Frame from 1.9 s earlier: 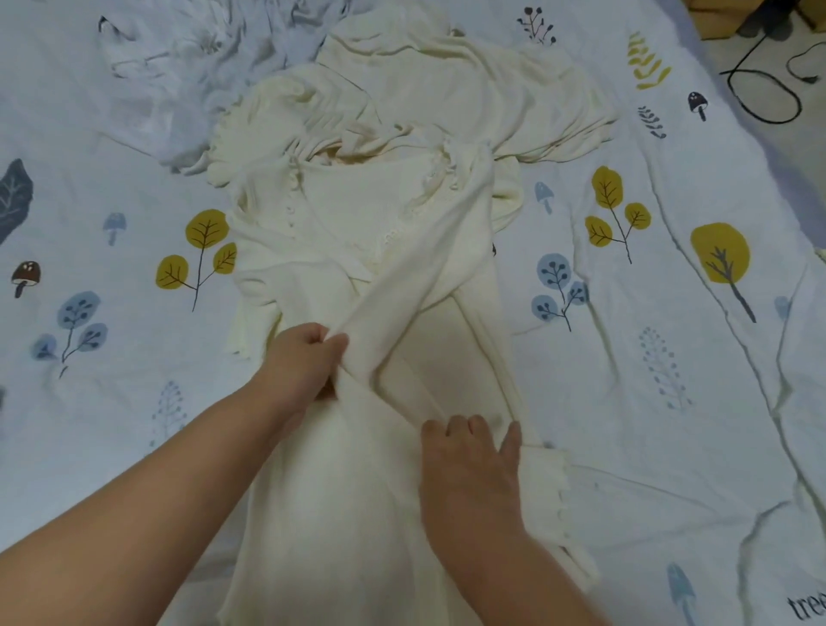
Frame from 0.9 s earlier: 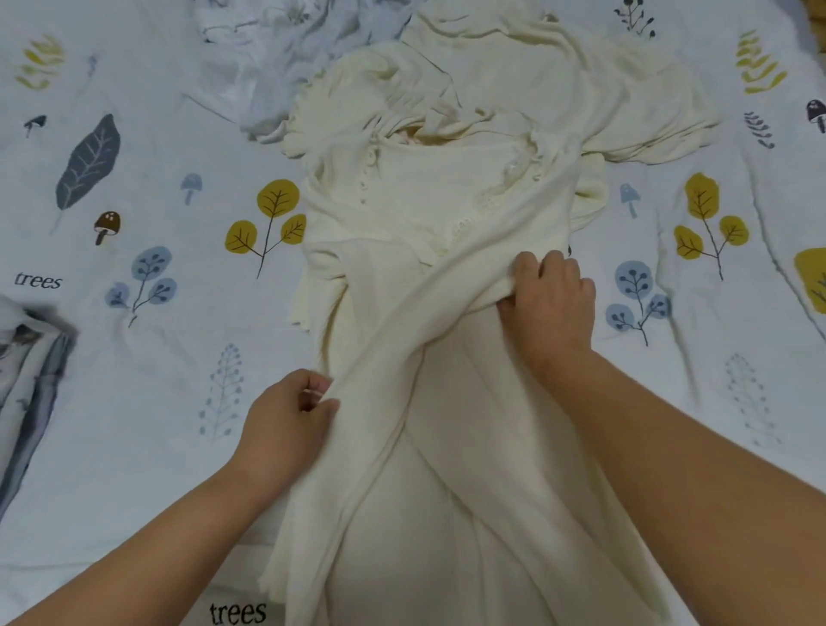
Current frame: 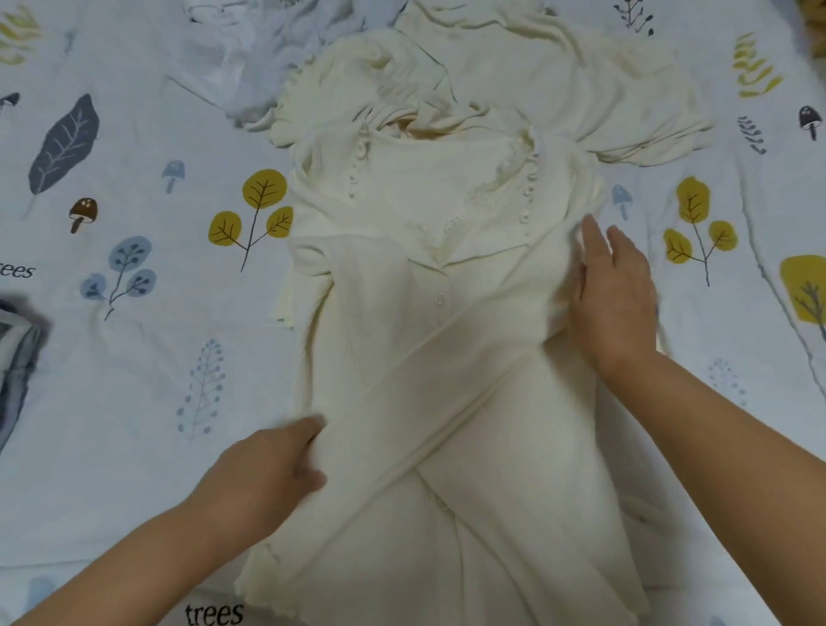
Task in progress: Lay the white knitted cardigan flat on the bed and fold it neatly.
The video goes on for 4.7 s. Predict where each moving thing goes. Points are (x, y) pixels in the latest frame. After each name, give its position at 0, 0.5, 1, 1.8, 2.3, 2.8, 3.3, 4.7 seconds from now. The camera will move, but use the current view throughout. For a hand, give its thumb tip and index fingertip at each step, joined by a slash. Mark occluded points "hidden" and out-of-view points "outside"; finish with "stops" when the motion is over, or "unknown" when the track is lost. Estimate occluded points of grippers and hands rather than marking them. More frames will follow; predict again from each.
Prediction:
white knitted cardigan: (445, 355) (449, 344) (445, 358) (442, 371) (463, 297) (447, 259) (447, 262) (418, 432)
left hand: (329, 452)/(333, 405) (304, 434)/(309, 398) (348, 453)/(346, 419) (240, 581)/(306, 522) (303, 223)/(321, 210) (334, 194)/(274, 181) (324, 207)/(315, 184) (275, 307)/(263, 317)
right hand: (586, 265)/(592, 212) (593, 198)/(620, 165) (485, 402)/(495, 343) (578, 561)/(585, 541) (613, 263)/(606, 266) (558, 213)/(584, 222) (573, 240)/(579, 222) (589, 327)/(601, 331)

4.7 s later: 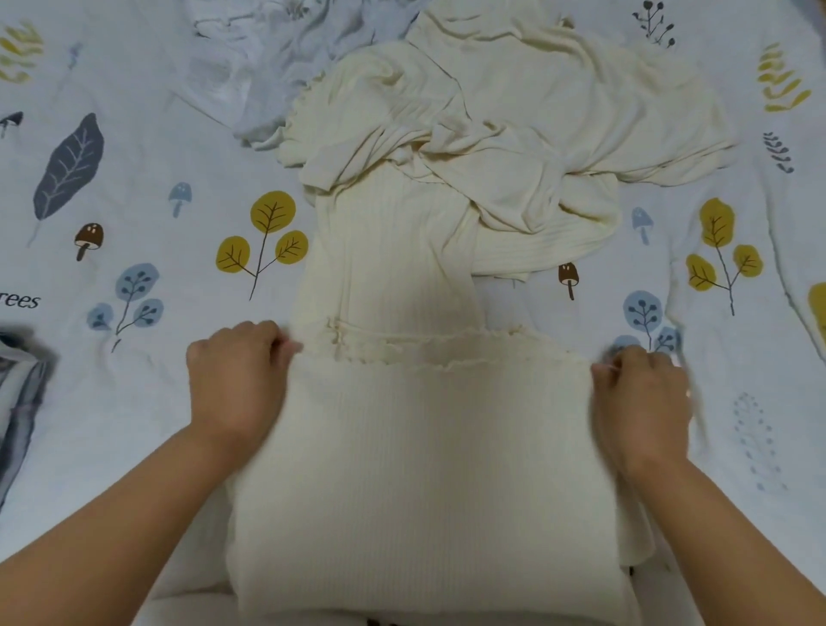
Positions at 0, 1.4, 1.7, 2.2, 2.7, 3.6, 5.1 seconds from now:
white knitted cardigan: (432, 471) (435, 488) (422, 507) (318, 474) (333, 465) (284, 580) outside
left hand: (285, 340)/(273, 350) (383, 546)/(385, 478) (353, 523)/(369, 467) (265, 432)/(283, 409) (292, 486)/(217, 422) (241, 567)/(190, 468) outside
right hand: (609, 361)/(621, 364) (569, 533)/(605, 514) (539, 530)/(559, 524) (215, 570)/(227, 481) (299, 563)/(362, 466) (329, 594)/(397, 469) outside

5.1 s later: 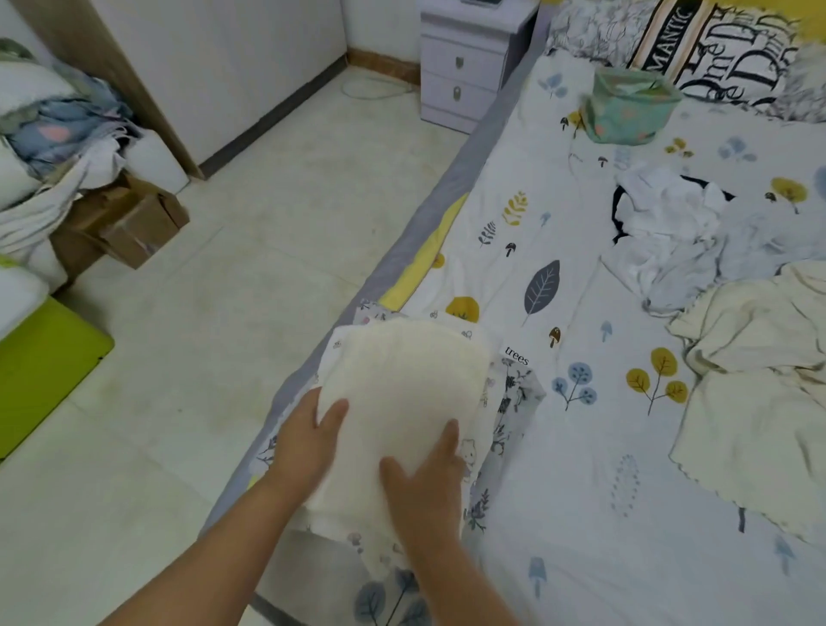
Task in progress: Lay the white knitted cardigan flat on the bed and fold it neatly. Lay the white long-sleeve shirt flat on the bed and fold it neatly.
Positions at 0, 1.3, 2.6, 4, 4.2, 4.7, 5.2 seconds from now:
white knitted cardigan: (394, 419) (410, 400) hidden hidden hidden hidden hidden
white long-sleeve shirt: (794, 329) (794, 329) (794, 329) outside outside outside outside
left hand: (341, 399)/(344, 388) (501, 474)/(487, 435) outside/(808, 405) outside unknown
right hand: (388, 452)/(455, 411) (586, 547)/(573, 505) outside outside outside unknown

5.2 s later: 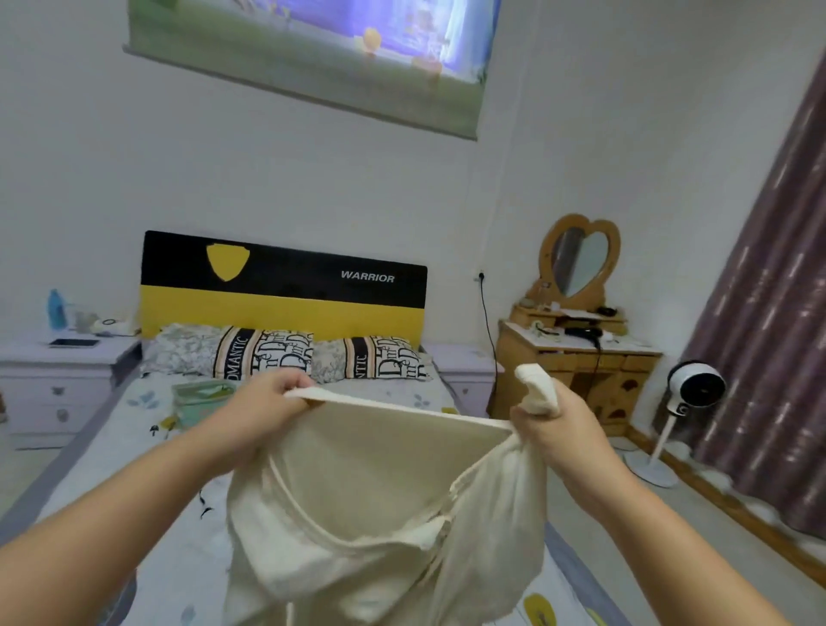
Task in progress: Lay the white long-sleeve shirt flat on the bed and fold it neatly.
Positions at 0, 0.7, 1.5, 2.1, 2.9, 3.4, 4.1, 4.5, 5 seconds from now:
white long-sleeve shirt: (394, 542) (338, 583) (422, 580) (394, 603) outside outside outside outside outside
left hand: (317, 400)/(320, 409) (283, 351)/(276, 369) (248, 412)/(256, 426) (294, 428)/(271, 422) (224, 447)/(210, 485) (225, 443)/(206, 494) (280, 583)/(264, 610) (290, 600)/(285, 614) (262, 616)/outside
right hand: (517, 406)/(511, 406) (487, 488)/(486, 479) (576, 408)/(566, 422) (606, 450)/(583, 459) (548, 475)/(560, 500) (603, 458)/(590, 477) (446, 575)/(460, 590) (414, 586)/(417, 602) (414, 608)/(417, 612)

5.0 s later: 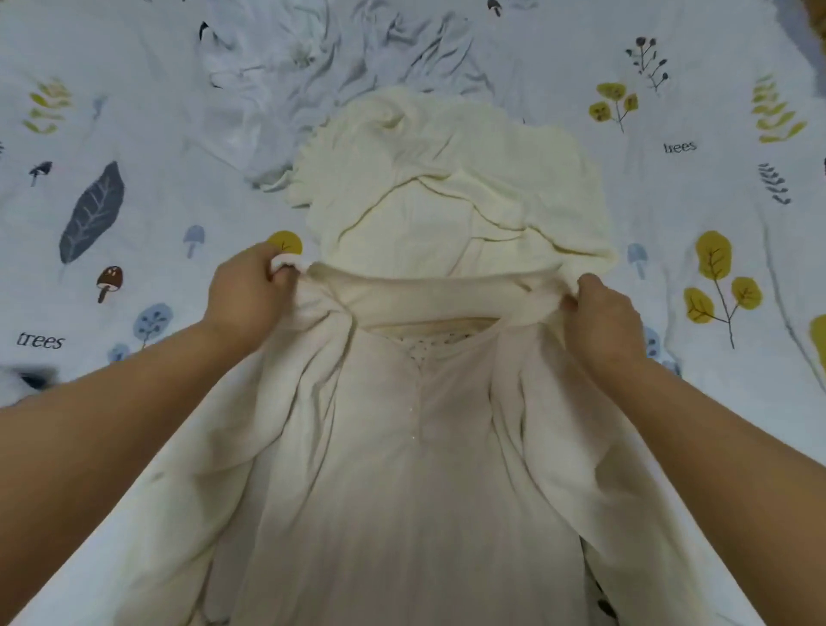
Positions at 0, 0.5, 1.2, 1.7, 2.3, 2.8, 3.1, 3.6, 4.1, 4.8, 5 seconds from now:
white long-sleeve shirt: (419, 471) (429, 436) (423, 460) (396, 506) (423, 482) (428, 471) (427, 466) (414, 465) (421, 466) (452, 480) (447, 467)
left hand: (283, 262)/(283, 280) (337, 259)/(301, 213) (232, 423)/(233, 387) (254, 467)/(230, 475) (262, 356)/(280, 339) (304, 301)/(282, 315) (293, 262)/(273, 265) (332, 350)/(347, 328) (318, 267)/(283, 290) (446, 449)/(457, 383) (471, 517)/(495, 453)
right hand: (576, 297)/(579, 304) (540, 246)/(586, 191) (421, 442)/(419, 403) outside/(186, 540) (479, 493)/(522, 450) (496, 515)/(492, 475) (553, 493)/(577, 453) (452, 529)/(456, 555) (576, 574)/(599, 594) (636, 537)/(637, 498) (682, 577)/(688, 571)

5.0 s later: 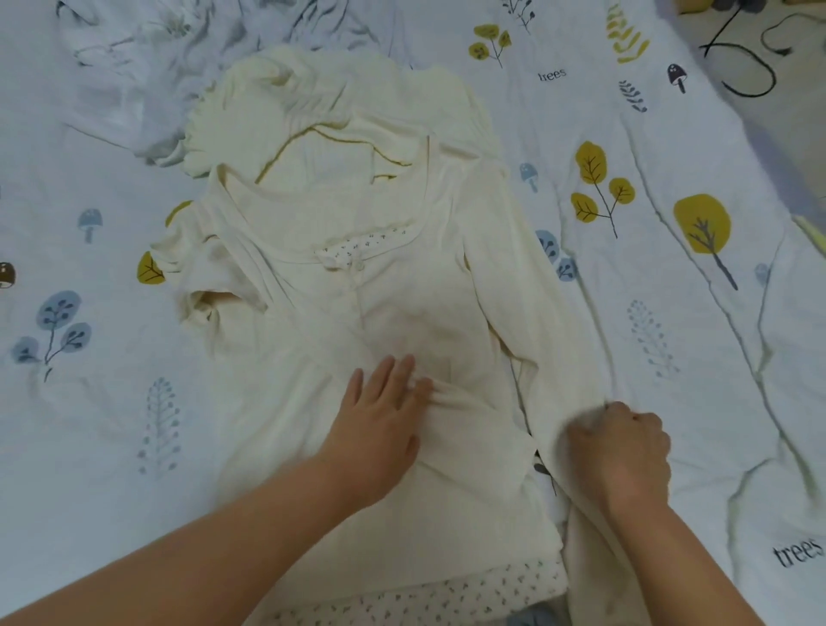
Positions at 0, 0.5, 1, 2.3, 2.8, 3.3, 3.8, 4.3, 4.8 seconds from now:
white long-sleeve shirt: (387, 387) (364, 385) (366, 400) (360, 381) (356, 377) (356, 398) (359, 399) (329, 304) (351, 269)
left hand: (414, 423)/(427, 363) (456, 339)/(451, 376) (351, 399)/(337, 444) (288, 452)/(289, 450) (315, 476)/(319, 418) (233, 555)/(276, 475) (233, 607)/(279, 548) (190, 289)/(229, 313) (217, 223)/(181, 216)
right hand: (596, 426)/(604, 424) (386, 403)/(385, 385) (473, 469)/(468, 440) (463, 209)/(459, 207) (381, 364)/(382, 298) (524, 464)/(454, 408) (550, 523)/(478, 497) (471, 313)/(437, 303) (454, 217)/(490, 196)

